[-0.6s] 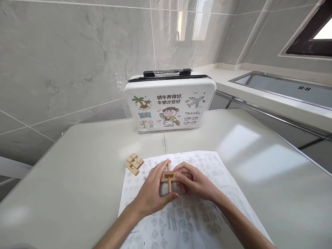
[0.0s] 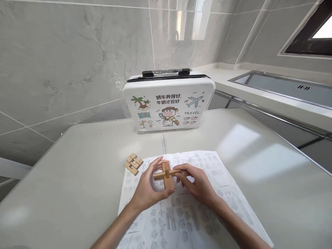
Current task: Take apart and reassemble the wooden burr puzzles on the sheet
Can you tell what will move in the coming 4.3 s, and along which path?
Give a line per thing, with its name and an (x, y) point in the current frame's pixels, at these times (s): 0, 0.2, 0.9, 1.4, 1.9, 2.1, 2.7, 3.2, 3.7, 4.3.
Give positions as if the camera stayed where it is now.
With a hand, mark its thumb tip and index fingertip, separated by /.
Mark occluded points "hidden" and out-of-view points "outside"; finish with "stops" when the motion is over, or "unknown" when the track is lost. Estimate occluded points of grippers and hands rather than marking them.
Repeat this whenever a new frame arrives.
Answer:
flat wooden piece with C-shaped notch: (167, 177) (167, 177) (167, 178) (168, 179) (159, 172) (154, 165) (162, 176) (163, 179) stops
flat wooden piece with narrow side notch: (167, 174) (167, 175) (164, 177) (165, 177) (165, 177) (173, 162) (174, 161) (169, 172) stops
flat wooden piece with closed slot: (168, 174) (167, 174) (168, 175) (168, 175) (166, 173) (175, 162) (176, 161) (171, 173) (184, 178) (182, 176)
left hand: (175, 189)/(163, 157) (175, 190)/(162, 158) (175, 193)/(162, 158) (176, 193)/(164, 159) (167, 184)/(153, 156) (162, 172)/(148, 153) (169, 184)/(165, 162) (161, 168)/(162, 178) (163, 171)/(163, 183) (162, 168)/(161, 181)
right hand: (177, 174)/(173, 172) (176, 174)/(173, 173) (175, 176)/(173, 175) (175, 177)/(172, 177) (173, 176)/(172, 176) (181, 163)/(181, 164) (182, 161)/(183, 163) (179, 174)/(174, 167) (183, 175)/(182, 171) (183, 178)/(180, 168)

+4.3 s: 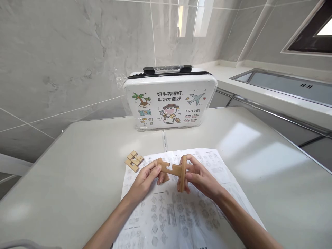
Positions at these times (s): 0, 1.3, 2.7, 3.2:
flat wooden piece with narrow side notch: (171, 169) (157, 178) hidden hidden
flat wooden piece with closed slot: (183, 173) (176, 169) (169, 176) (148, 187)
left hand: (162, 165)/(161, 178) (150, 164)/(144, 174) (172, 184)/(172, 166) (151, 188)/(161, 175)
right hand: (183, 175)/(181, 165) (176, 167)/(175, 160) (175, 173)/(169, 171) (173, 180)/(165, 179)

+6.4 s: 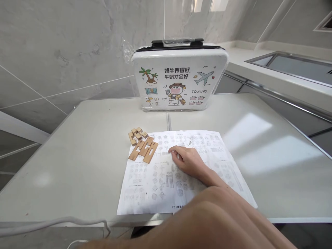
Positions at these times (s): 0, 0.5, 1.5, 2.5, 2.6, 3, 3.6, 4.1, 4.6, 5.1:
pale notched wooden block: (132, 138) (132, 138) (135, 134) (153, 142) (168, 151) (177, 160) (166, 156) (172, 150) (173, 144) (176, 147)
pale notched wooden block: (137, 134) (137, 134) (139, 132) (158, 141) (173, 150) (183, 159) (177, 159) stops
pale notched wooden block: (142, 132) (142, 132) (143, 133) (161, 140) (175, 149) (185, 159) (182, 158) (182, 158) (183, 153) (182, 151)
right hand: (174, 153)/(169, 153) (174, 154)/(169, 155) (173, 152)/(167, 153) (176, 143)/(172, 144) (182, 135)/(179, 137) (195, 134)/(191, 136) (183, 162)/(180, 152) (182, 168)/(179, 154) (182, 161)/(185, 156) (189, 147)/(183, 146)

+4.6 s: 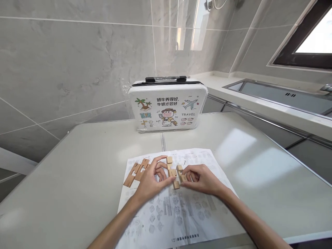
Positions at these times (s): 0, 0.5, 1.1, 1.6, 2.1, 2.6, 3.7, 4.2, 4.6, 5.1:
flat wooden piece with narrow side notch: (131, 174) (131, 174) (131, 174) (131, 174) (131, 174) (131, 174) (131, 174) (131, 174) (131, 174) (138, 177)
pale notched wooden block: (171, 167) (174, 169) (177, 172) (172, 166) (170, 164) (173, 169) (176, 175) (177, 172) (180, 169) (200, 148)
pale notched wooden block: (176, 183) (176, 183) (176, 183) (176, 183) (178, 176) (179, 168) (178, 173) (180, 172) (183, 167) (200, 150)
pale notched wooden block: (182, 174) (180, 173) (176, 169) (170, 162) (168, 160) (172, 165) (171, 171) (173, 171) (177, 167) (202, 147)
left hand: (176, 177)/(167, 158) (179, 180)/(170, 161) (182, 185)/(174, 166) (178, 176)/(167, 160) (176, 172)/(165, 158) (179, 179)/(168, 161) (183, 186)/(174, 166) (182, 186)/(176, 164) (179, 182)/(172, 158) (151, 159)/(151, 152)
right hand: (181, 184)/(184, 178) (186, 169)/(181, 168) (183, 170)/(181, 169) (183, 172)/(184, 172) (179, 181)/(180, 180) (184, 172)/(180, 169) (183, 175)/(179, 172) (182, 171)/(183, 179) (186, 166)/(191, 179) (200, 150)/(202, 153)

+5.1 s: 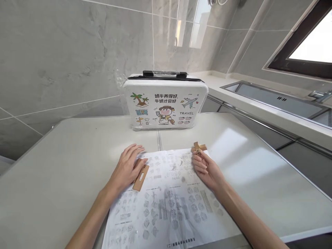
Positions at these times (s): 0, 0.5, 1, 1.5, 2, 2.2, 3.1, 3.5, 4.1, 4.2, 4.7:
flat wooden piece with C-shaped notch: (137, 170) (139, 171) (157, 180) stops
flat wooden piece with narrow side notch: (132, 179) (139, 182) (147, 186) (147, 183) (145, 178) (147, 168) (166, 170) stops
flat wooden piece with closed slot: (141, 178) (142, 178) (163, 185) (163, 185) (164, 183) (166, 178) (181, 162) (181, 162) (179, 164) (180, 165) (180, 166)
left hand: (146, 160)/(146, 152) (143, 156)/(150, 153) (152, 162)/(156, 162) (148, 199)/(152, 168) (147, 193)/(150, 168) (150, 181)/(149, 156) (156, 164)/(151, 174) (151, 164)/(150, 174) (154, 165)/(151, 175) (155, 165)/(151, 175) (158, 167)/(154, 172)
right hand: (198, 151)/(199, 153) (200, 151)/(201, 151) (193, 153)/(192, 158) (169, 198)/(167, 171) (166, 199)/(164, 172) (168, 192)/(168, 168) (188, 164)/(180, 158) (188, 162)/(176, 158) (184, 173)/(178, 159) (184, 174)/(178, 159) (184, 178)/(179, 160)

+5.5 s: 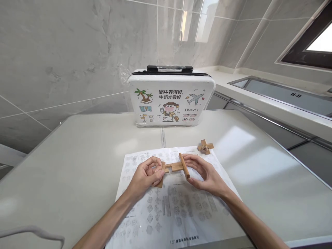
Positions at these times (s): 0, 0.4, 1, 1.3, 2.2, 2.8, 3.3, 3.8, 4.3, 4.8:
flat wooden piece with C-shaped notch: (160, 177) (160, 177) (160, 177) (160, 177) (160, 177) (160, 177) (160, 177) (169, 159) (180, 148) (188, 144)
flat wooden piece with narrow side notch: (172, 167) (172, 169) (179, 173) (178, 172) (176, 173) (173, 165) (150, 151) (151, 151) (156, 154) (159, 156)
flat wooden piece with closed slot: (184, 167) (185, 168) (180, 174) (180, 173) (180, 174) (175, 165) (148, 148) (149, 148) (155, 150) (159, 153)
left hand: (167, 171)/(160, 169) (168, 173)/(160, 172) (174, 180)/(169, 174) (171, 170)/(171, 169) (172, 169)/(173, 169) (167, 164)/(168, 163) (156, 155)/(157, 154) (153, 153)/(157, 155) (157, 156)/(162, 156) (159, 158)/(166, 158)
right hand: (186, 180)/(183, 160) (186, 183)/(182, 162) (180, 194)/(176, 163) (179, 193)/(177, 163) (178, 193)/(176, 164) (181, 187)/(180, 154) (167, 183)/(164, 163) (169, 170)/(171, 150) (181, 158)/(179, 143) (183, 151)/(178, 149)

